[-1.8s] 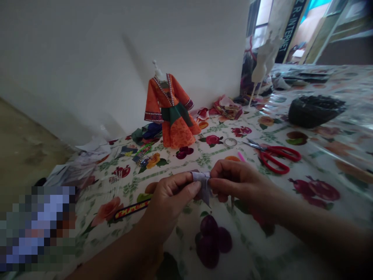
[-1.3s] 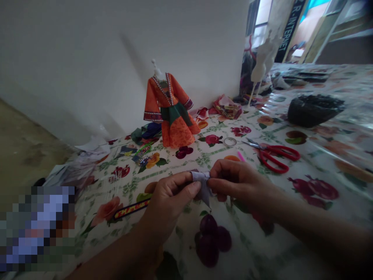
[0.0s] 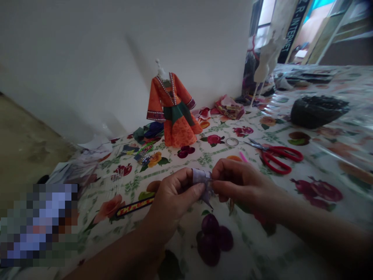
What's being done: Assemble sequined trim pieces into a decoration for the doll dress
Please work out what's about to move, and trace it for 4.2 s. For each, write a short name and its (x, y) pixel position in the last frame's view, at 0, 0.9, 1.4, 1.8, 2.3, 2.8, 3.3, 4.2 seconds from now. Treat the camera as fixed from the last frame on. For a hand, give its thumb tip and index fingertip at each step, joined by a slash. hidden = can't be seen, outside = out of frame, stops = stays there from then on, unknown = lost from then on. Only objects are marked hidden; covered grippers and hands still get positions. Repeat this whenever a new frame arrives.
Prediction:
purple sequined trim with yellow patterned loops: (203, 181) (205, 184) (204, 184) (206, 187) (207, 194) (210, 196) (210, 195) (208, 191)
left hand: (208, 184)/(209, 182) (215, 191)/(213, 187) (215, 192)/(211, 185) (215, 195)/(212, 189) (209, 196)/(210, 195) (212, 193)/(208, 196) (210, 198)/(205, 200) (207, 199)/(213, 198)
right hand: (209, 187)/(215, 185) (209, 189)/(216, 187) (209, 194)/(214, 185) (213, 182)/(216, 180) (208, 197)/(202, 189) (210, 195)/(211, 198) (212, 195)/(213, 200) (212, 192)/(212, 196)

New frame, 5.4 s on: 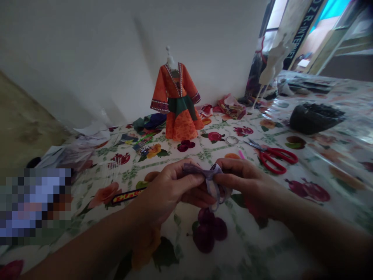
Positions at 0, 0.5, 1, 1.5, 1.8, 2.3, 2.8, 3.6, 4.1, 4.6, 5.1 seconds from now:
left hand: (211, 176)/(207, 177) (209, 180)/(207, 179) (213, 175)/(210, 179) (212, 173)/(208, 176) (214, 172)/(209, 178) (211, 173)/(208, 178) (217, 175)/(208, 181) (215, 173)/(211, 180) (216, 178)/(212, 184) (213, 180)/(211, 179) (211, 180)/(210, 183)

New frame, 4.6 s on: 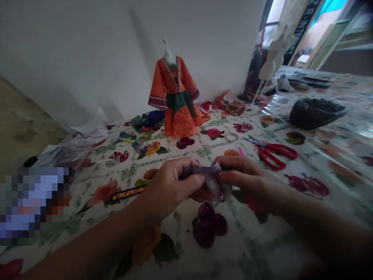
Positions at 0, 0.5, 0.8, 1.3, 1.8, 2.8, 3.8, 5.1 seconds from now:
left hand: (213, 176)/(210, 176) (210, 177)/(209, 179) (215, 178)/(209, 181) (213, 182)/(209, 184) (212, 184)/(212, 186) (215, 185)/(214, 185) (216, 186)/(215, 187) (212, 189)/(214, 189)
right hand: (213, 177)/(214, 183) (213, 178)/(214, 184) (210, 182)/(213, 186) (211, 184)/(213, 187) (210, 181)/(212, 186) (211, 180)/(210, 186) (209, 183)/(213, 187) (211, 186)/(213, 190)

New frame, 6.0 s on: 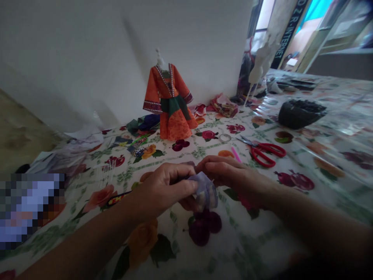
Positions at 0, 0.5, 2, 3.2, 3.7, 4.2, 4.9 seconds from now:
purple sequined trim with yellow patterned loops: (205, 188) (197, 186) (208, 173) (193, 171) (201, 171) (205, 165) (207, 164)
left hand: (201, 185)/(202, 195) (198, 169)/(196, 184) (208, 178)/(203, 156) (180, 165)/(189, 148) (187, 169)/(194, 165) (189, 168)/(193, 161) (209, 181)/(211, 177)
right hand: (205, 165)/(195, 171) (197, 191)/(195, 175) (213, 173)/(199, 155) (206, 174)/(201, 165) (207, 165)/(207, 169) (210, 155)/(211, 159) (210, 158)/(207, 156)

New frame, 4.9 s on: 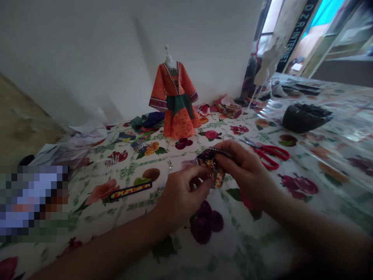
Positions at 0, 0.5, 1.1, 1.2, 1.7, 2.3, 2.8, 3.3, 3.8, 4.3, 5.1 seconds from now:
purple sequined trim with yellow patterned loops: (211, 163) (212, 164) (212, 164) (212, 165) (209, 167) (211, 167) (211, 167) (214, 170) (210, 175) stops
left hand: (212, 179)/(215, 176) (211, 174)/(211, 170) (215, 182)/(215, 182) (217, 183)/(217, 183) (212, 181)/(213, 185) (205, 177)/(211, 184) (199, 169)/(202, 176) (197, 162)/(197, 177) (205, 177)/(208, 176) (209, 181)/(208, 182) (208, 187)/(207, 195)
right hand: (215, 156)/(212, 154) (218, 156)/(212, 155) (214, 154)/(212, 153) (213, 155)/(212, 154) (209, 164)/(206, 155) (213, 165)/(208, 152) (215, 158)/(211, 151) (217, 157)/(212, 150) (214, 167)/(207, 160) stops

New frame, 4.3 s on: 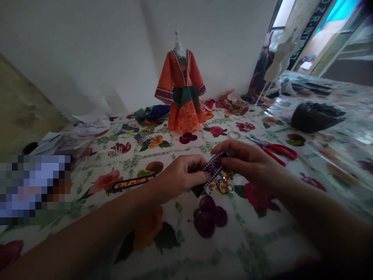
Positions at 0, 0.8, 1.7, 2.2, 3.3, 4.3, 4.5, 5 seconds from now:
left hand: (215, 175)/(214, 177) (214, 181)/(212, 190) (220, 174)/(213, 180) (217, 172)/(213, 178) (208, 190)/(213, 194) (210, 182)/(212, 188) (213, 177)/(213, 185) (218, 178)/(214, 183)
right hand: (220, 160)/(214, 155) (219, 160)/(213, 156) (216, 164)/(210, 161) (220, 159)/(214, 155) (221, 159)/(215, 152) (222, 156)/(218, 149) stops

